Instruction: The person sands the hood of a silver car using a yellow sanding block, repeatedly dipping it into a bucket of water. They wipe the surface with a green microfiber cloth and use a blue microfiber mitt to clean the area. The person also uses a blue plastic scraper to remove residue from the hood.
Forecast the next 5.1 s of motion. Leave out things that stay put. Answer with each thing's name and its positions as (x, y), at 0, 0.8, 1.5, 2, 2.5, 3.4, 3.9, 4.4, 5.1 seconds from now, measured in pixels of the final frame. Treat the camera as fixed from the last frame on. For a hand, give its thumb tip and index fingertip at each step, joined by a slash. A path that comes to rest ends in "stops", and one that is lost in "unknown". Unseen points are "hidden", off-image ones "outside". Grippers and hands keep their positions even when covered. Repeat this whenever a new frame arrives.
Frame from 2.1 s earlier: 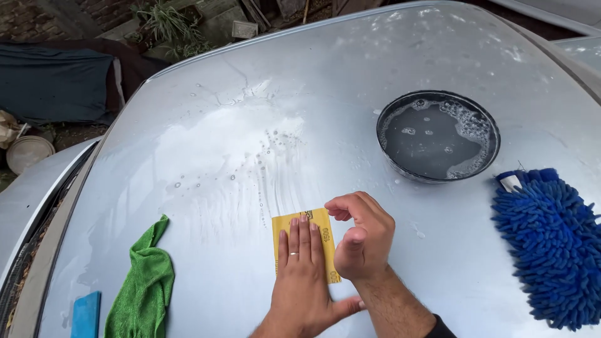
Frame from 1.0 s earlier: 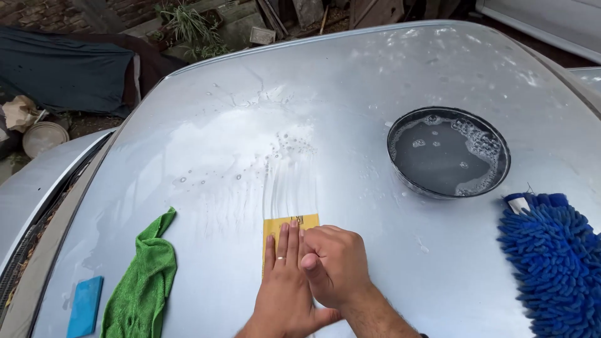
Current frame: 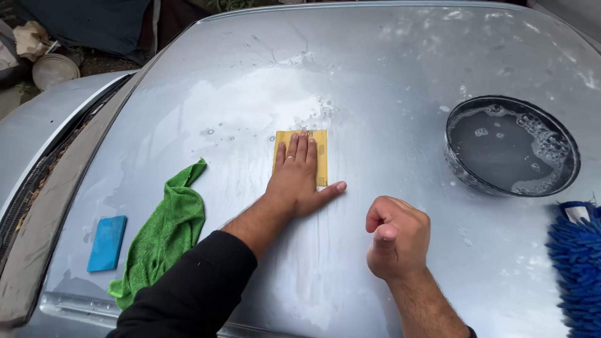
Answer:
yellow sandpaper sheet: (301, 158) (271, 165) (247, 229) (243, 190) (253, 150) (281, 133) (303, 172) (318, 215) (331, 139)
left hand: (344, 186)/(307, 138) (312, 192)/(278, 145) (295, 262)/(256, 196) (287, 226)/(249, 168) (295, 184)/(257, 138) (334, 164)/(293, 121) (355, 210)/(312, 151) (368, 248)/(327, 182) (383, 168)/(339, 121)
right hand: (386, 228)/(380, 233) (389, 231)/(390, 238) (387, 234)/(389, 242) (385, 235)/(392, 242) (382, 234)/(395, 241) (378, 233)/(388, 235) (388, 234)/(390, 235) (392, 234)/(390, 237) (395, 233)/(395, 234)

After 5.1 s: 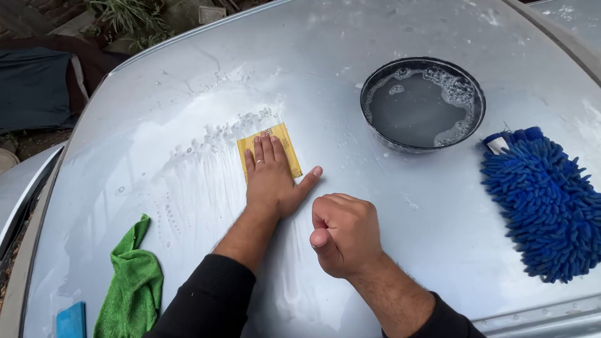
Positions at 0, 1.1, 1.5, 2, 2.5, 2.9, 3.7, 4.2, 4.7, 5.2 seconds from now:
yellow sandpaper sheet: (269, 156) (289, 186) (288, 197) (270, 163) (274, 273) (297, 274) stops
green microfiber cloth: (131, 284) (131, 284) (131, 284) (131, 284) (131, 284) (136, 319) (262, 151) (149, 278) (295, 205) (141, 325)
left hand: (320, 169)/(270, 137) (327, 212)/(290, 166) (323, 225)/(289, 178) (311, 186)/(271, 145) (327, 299)/(282, 244) (172, 287)/(163, 255) (305, 152)/(315, 135) (179, 261)/(184, 231) (325, 202)/(341, 190) (169, 308)/(160, 274)
right hand: (313, 233)/(332, 231) (318, 241)/(334, 242) (320, 240)/(336, 243) (317, 243)/(336, 242) (289, 234)/(327, 244) (298, 234)/(334, 250) (296, 240)/(341, 246) (300, 229)/(345, 243) (295, 240)/(321, 233) (301, 233)/(349, 247)

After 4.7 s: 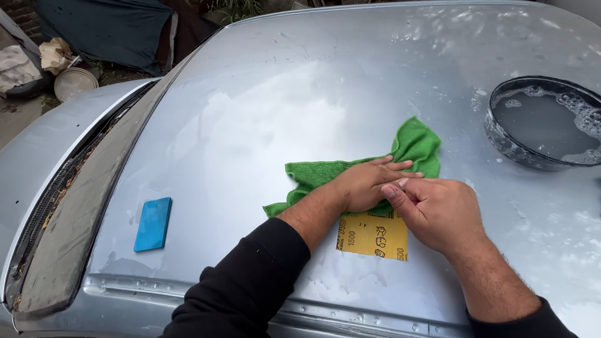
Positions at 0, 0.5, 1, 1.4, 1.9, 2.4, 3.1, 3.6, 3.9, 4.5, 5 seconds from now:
green microfiber cloth: (366, 172) (201, 228) (195, 234) stops
left hand: (399, 177)/(412, 174) (231, 221)/(228, 192) (201, 239)/(186, 213) (183, 295)/(174, 288) (202, 310)/(196, 254) (209, 301)/(195, 244) (205, 303)/(195, 251) (206, 298)/(194, 250) (207, 297)/(198, 251) stops
right hand: (386, 190)/(399, 197) (378, 192)/(417, 220) (382, 187)/(417, 216) (377, 192)/(412, 221) (374, 206)/(418, 225) (360, 280)/(345, 214) (366, 238)/(389, 168) (361, 239)/(393, 177) (360, 238)/(398, 173) (360, 237)/(396, 171) (362, 226)/(360, 196)

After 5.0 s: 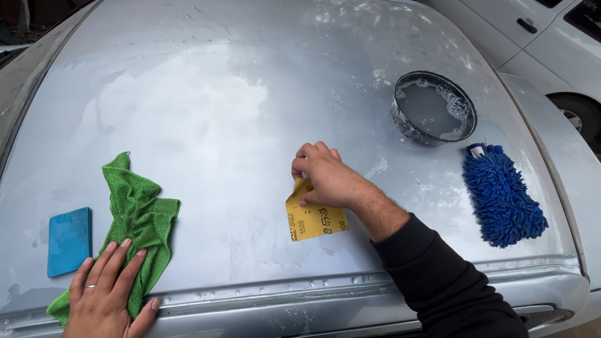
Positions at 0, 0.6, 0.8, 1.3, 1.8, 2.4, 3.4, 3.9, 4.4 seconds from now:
yellow sandpaper sheet: (316, 208) (421, 109) (417, 101) (443, 88) (284, 180) (226, 244) (210, 261) (226, 268) (275, 263)
left hand: (156, 299)/(140, 254) (154, 299)/(134, 257) (158, 300)/(140, 255) (155, 305)/(141, 258) (148, 306)/(132, 259) (138, 303)/(120, 259) (141, 305)/(124, 261) (139, 304)/(120, 261) (137, 306)/(118, 264)
right hand: (303, 207)/(299, 183) (432, 116)/(459, 93) (418, 124)/(413, 105) (463, 90)/(468, 78) (324, 185)/(317, 178) (253, 307)/(237, 233) outside/(214, 266) outside/(228, 268) outside/(272, 266)

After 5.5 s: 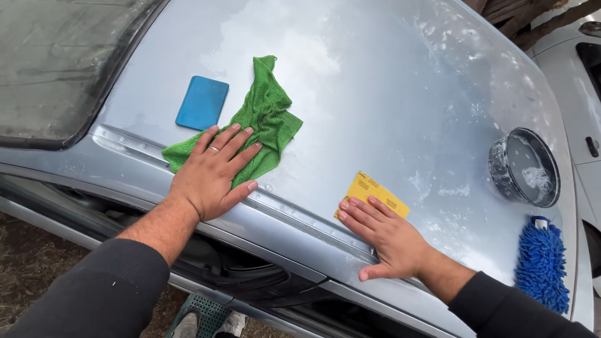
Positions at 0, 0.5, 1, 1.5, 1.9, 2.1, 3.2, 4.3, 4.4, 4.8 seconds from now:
yellow sandpaper sheet: (371, 207) (379, 216) (345, 187) (325, 183) (340, 201) (380, 228) (356, 188) (401, 196) (404, 168) (425, 185)
left hand: (258, 186)/(259, 146) (257, 187)/(256, 156) (259, 196)/(238, 192) (250, 195)/(239, 170) (256, 194)/(252, 152) (263, 198)/(263, 150) (261, 193)/(262, 152) stops
right hand: (353, 290)/(335, 217) (359, 281)/(348, 214) (328, 263)/(316, 193) (310, 260)/(293, 191) (324, 272)/(310, 201) (361, 301)/(349, 231) (298, 217)/(318, 170) (344, 203)/(370, 170) (362, 174)/(384, 148) (377, 185)/(402, 160)

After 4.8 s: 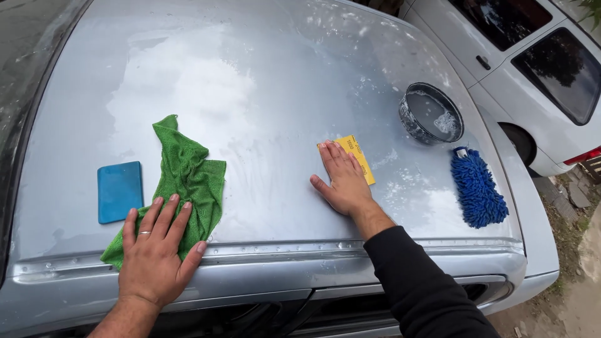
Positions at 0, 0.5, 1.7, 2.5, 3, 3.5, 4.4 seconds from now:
yellow sandpaper sheet: (347, 163) (355, 207) (369, 209) (330, 217) (317, 209) (351, 213) (331, 175)
right hand: (307, 184)/(320, 151) (321, 223)/(332, 183) (376, 277)/(341, 230) (339, 288)/(297, 237) (317, 281)/(284, 226) (317, 246)/(317, 197) (294, 199)/(301, 160)

